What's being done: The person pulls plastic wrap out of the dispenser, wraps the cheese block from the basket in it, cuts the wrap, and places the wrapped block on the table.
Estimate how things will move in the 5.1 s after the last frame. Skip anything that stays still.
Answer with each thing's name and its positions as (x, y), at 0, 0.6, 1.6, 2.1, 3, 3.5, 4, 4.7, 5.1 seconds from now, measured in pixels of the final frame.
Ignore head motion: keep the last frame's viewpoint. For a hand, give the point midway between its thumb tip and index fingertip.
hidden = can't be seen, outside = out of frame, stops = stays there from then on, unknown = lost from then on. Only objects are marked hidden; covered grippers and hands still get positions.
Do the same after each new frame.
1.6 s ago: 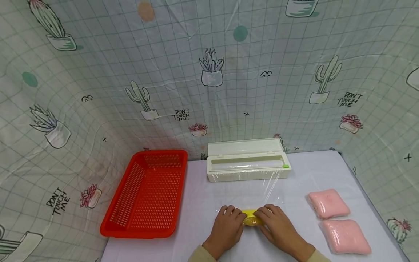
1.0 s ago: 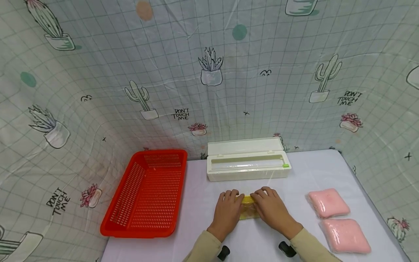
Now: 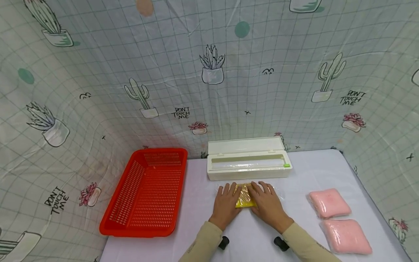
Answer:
left hand: (242, 196) (241, 192) (242, 192) (251, 186) (268, 176) (277, 173) (282, 169) (284, 168) (285, 165)
right hand: (251, 195) (250, 192) (254, 186) (281, 167) (284, 165) stops

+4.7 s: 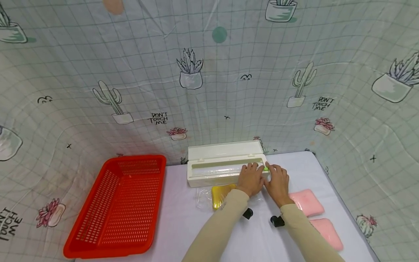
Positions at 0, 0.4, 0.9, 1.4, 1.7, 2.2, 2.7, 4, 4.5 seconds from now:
green slide cutter: (266, 168) (266, 169) (266, 169) (265, 169) (263, 170) (260, 170) (259, 170) (250, 171) (237, 171)
left hand: (263, 171) (264, 168) (263, 168) (262, 168) (260, 169) (259, 168) (257, 168) (249, 169) (237, 171)

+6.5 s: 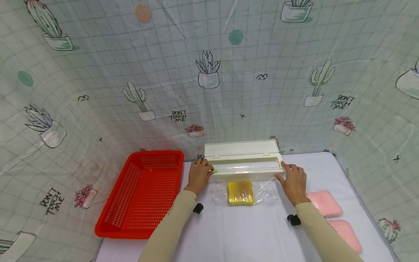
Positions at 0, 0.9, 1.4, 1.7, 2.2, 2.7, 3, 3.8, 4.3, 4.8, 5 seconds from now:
left hand: (215, 170) (214, 170) (208, 170) (209, 170) (216, 172) (216, 172) (215, 174) (214, 178) (218, 173) (216, 177) (216, 182)
right hand: (280, 168) (279, 167) (279, 167) (280, 167) (280, 168) (279, 171) (277, 175) (277, 183) (276, 184) (279, 185) (279, 187)

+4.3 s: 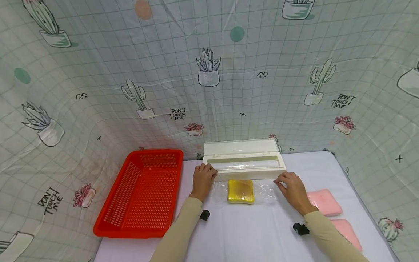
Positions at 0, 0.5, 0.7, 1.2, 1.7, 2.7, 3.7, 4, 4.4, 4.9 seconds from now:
clear plastic wrap sheet: (244, 191) (245, 192) (245, 192) (245, 193) (244, 193) (245, 192) (243, 194) (243, 194) (242, 198) (246, 202)
left hand: (218, 172) (216, 176) (215, 181) (215, 187) (216, 190) (223, 183) (238, 194) (237, 194) (236, 193) (239, 200)
right hand: (276, 183) (278, 184) (279, 186) (277, 191) (276, 193) (273, 182) (250, 196) (249, 198) (247, 204) (253, 193)

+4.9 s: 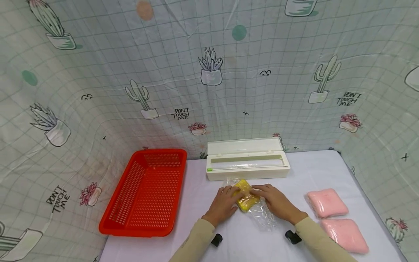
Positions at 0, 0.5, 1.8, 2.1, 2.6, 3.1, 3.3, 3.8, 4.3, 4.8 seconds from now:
yellow cheese block: (245, 196) (245, 196) (245, 204) stops
clear plastic wrap sheet: (250, 202) (249, 201) (246, 212) (246, 212) (246, 210) (245, 206) (245, 205) stops
left hand: (242, 200) (243, 199) (244, 219) (242, 221) (242, 221) (242, 221) (243, 219) (240, 204) (243, 205) (245, 211)
right hand: (257, 193) (256, 197) (255, 224) (254, 225) (253, 225) (253, 218) (253, 216) (252, 208) (251, 202) (250, 210)

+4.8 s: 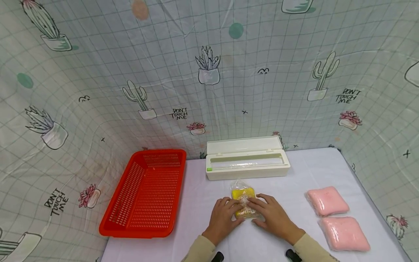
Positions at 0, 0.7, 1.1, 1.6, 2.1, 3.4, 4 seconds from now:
left hand: (245, 210) (244, 210) (244, 210) (243, 214) (242, 200) (234, 187) (239, 198)
right hand: (250, 210) (251, 210) (251, 210) (250, 213) (248, 197) (248, 186) (250, 200)

